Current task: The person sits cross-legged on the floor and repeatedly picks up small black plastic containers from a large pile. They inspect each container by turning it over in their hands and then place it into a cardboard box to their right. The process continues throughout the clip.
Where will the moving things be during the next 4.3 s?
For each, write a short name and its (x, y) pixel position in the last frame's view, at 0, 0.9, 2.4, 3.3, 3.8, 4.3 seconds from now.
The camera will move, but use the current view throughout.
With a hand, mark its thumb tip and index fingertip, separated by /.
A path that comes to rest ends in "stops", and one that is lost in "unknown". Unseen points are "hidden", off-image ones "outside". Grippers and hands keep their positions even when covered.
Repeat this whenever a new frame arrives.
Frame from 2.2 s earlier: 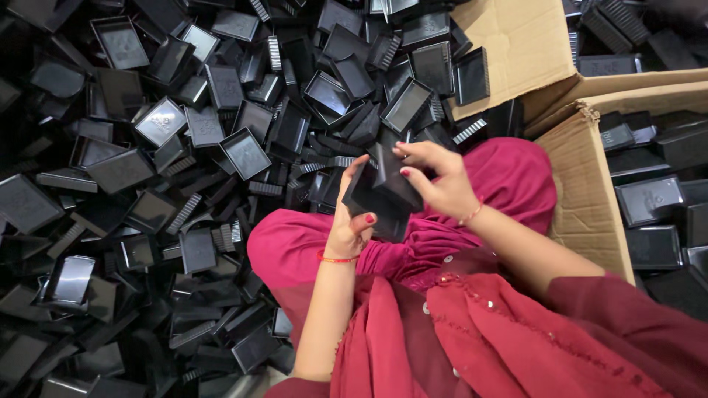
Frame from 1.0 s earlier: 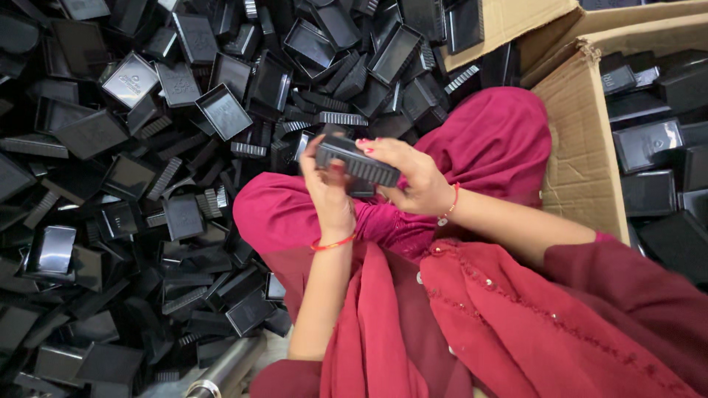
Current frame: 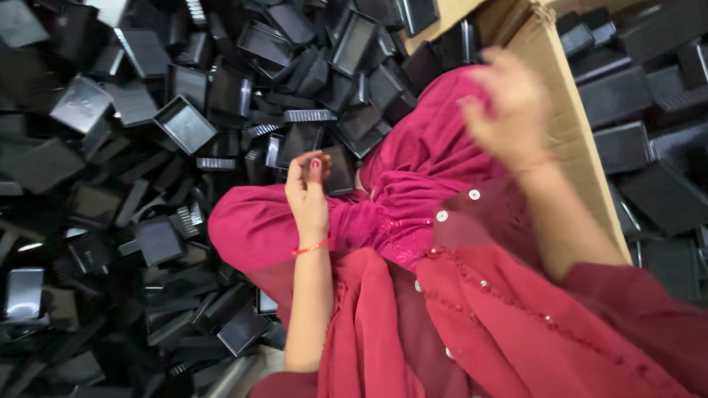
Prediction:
black plastic container base: (354, 43) (288, 161) (337, 150) (337, 150) (329, 183) hidden
black plastic container lid: hidden hidden (363, 125) (353, 150) (336, 191) hidden
left hand: (315, 161)/(319, 156) (286, 167)/(261, 153) (349, 167)/(316, 126) (365, 177)/(319, 126) (281, 175)/(303, 171) (303, 146)/(317, 137)
right hand: (468, 100)/(474, 77) (317, 125)/(315, 123) (381, 148)/(363, 117) (376, 172)/(352, 150) (363, 205)/(341, 175) unknown

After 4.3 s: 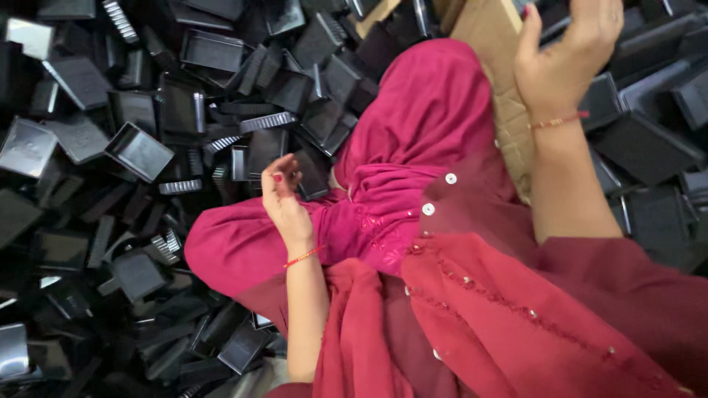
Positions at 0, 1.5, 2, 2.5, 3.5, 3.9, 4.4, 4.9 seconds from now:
black plastic container base: hidden (290, 147) (292, 148) (292, 146) (304, 170) (306, 192) hidden hidden
black plastic container lid: hidden hidden hidden hidden (307, 164) (306, 188) hidden hidden
left hand: (275, 172)/(289, 158) (283, 171)/(294, 142) (279, 163)/(300, 134) (266, 158)/(281, 127) (313, 182)/(287, 148) (260, 177)/(284, 172) (244, 179)/(277, 159) (261, 166)/(295, 146)

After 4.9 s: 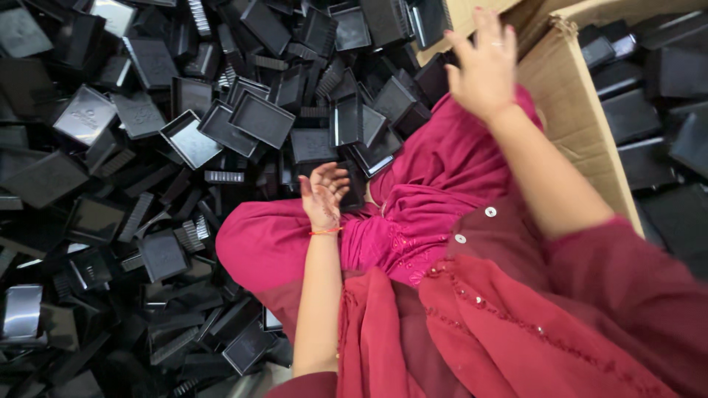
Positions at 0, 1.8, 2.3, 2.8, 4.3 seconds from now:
black plastic container base: hidden (352, 190) (357, 189) (356, 185) (341, 178)
left hand: (295, 172)/(331, 158) (349, 189)/(360, 164) (354, 189)/(366, 163) (351, 181)/(364, 157) (356, 208)/(326, 147)

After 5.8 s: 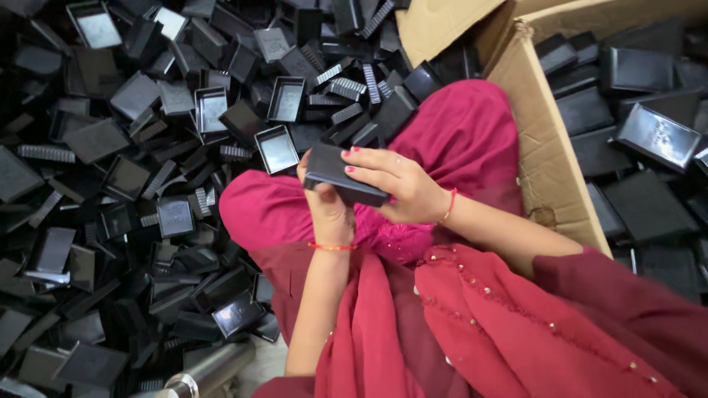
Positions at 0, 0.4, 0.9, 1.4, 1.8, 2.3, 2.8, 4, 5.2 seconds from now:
black plastic container base: (344, 180) (341, 214) hidden hidden hidden hidden hidden hidden hidden
black plastic container lid: (345, 171) (343, 209) hidden hidden hidden hidden hidden hidden hidden
black plastic container base: hidden hidden hidden hidden (393, 121) (329, 176) (293, 193) (351, 160) (344, 181)
black plastic container lid: hidden hidden hidden hidden hidden hidden hidden (364, 159) (351, 177)
left hand: (324, 190)/(314, 148) (284, 190)/(319, 190) (319, 167)/(331, 158) (339, 171)/(347, 170) (345, 178)/(347, 172) (330, 185)/(314, 156) (274, 209)/(290, 172) (370, 184)/(340, 142) (360, 196)/(335, 161)
right hand: (367, 198)/(350, 169) (371, 233)/(351, 195) (534, 79)/(568, 37) (373, 138)/(373, 97) (392, 122)/(394, 89) (343, 135)/(329, 120) (349, 73)/(356, 64) (381, 185)/(366, 153) (370, 197)/(353, 168)

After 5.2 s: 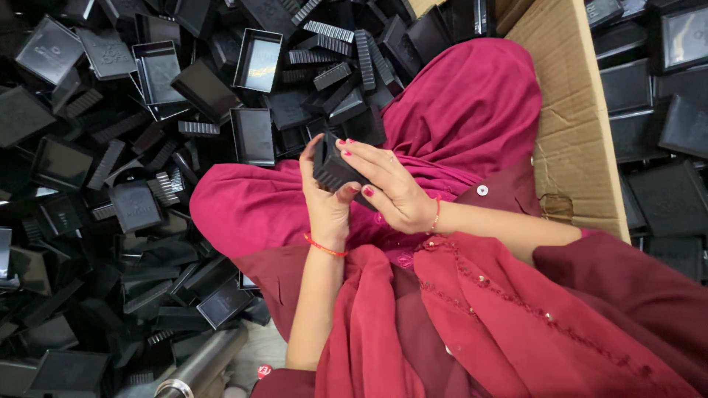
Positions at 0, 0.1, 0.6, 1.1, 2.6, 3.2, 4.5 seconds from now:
black plastic container base: (335, 168) (335, 168) (340, 172) (333, 192) hidden hidden hidden
black plastic container lid: (343, 164) (342, 164) (345, 164) (333, 185) hidden hidden hidden
left hand: (355, 188)/(321, 139) (355, 188)/(319, 139) (358, 198)/(321, 140) (291, 179)/(301, 164) (301, 163)/(305, 157) (334, 164)/(300, 143) (379, 148)/(341, 110)
right hand: (366, 187)/(346, 155) (366, 184)/(344, 154) (369, 206)/(346, 168) (359, 208)/(345, 174) (445, 20)/outside (402, 49)/(411, 35) (420, 93)/(386, 91)

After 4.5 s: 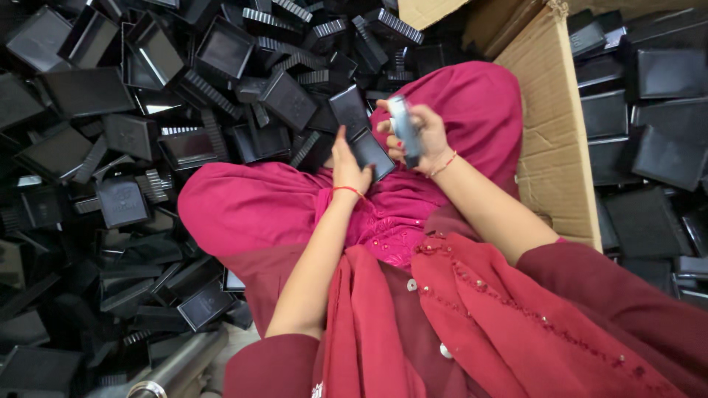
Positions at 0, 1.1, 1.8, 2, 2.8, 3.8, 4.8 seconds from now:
black plastic container base: (371, 155) (352, 163) (346, 172) (345, 174) (340, 173) (342, 192) (334, 194)
black plastic container lid: (404, 130) (365, 160) (357, 171) (355, 171) (348, 177) (351, 187) (335, 184)
left hand: (371, 157)/(336, 118) (371, 182)/(334, 128) (367, 197)/(322, 140) (366, 200)/(323, 139) (362, 203)/(319, 146) (357, 216)/(321, 157) (310, 200)/(288, 165)
right hand: (413, 106)/(380, 103) (380, 179)/(360, 139) (376, 188)/(358, 160) (379, 186)/(359, 162) (372, 190)/(349, 166) (374, 204)/(350, 172) (364, 204)/(351, 179)

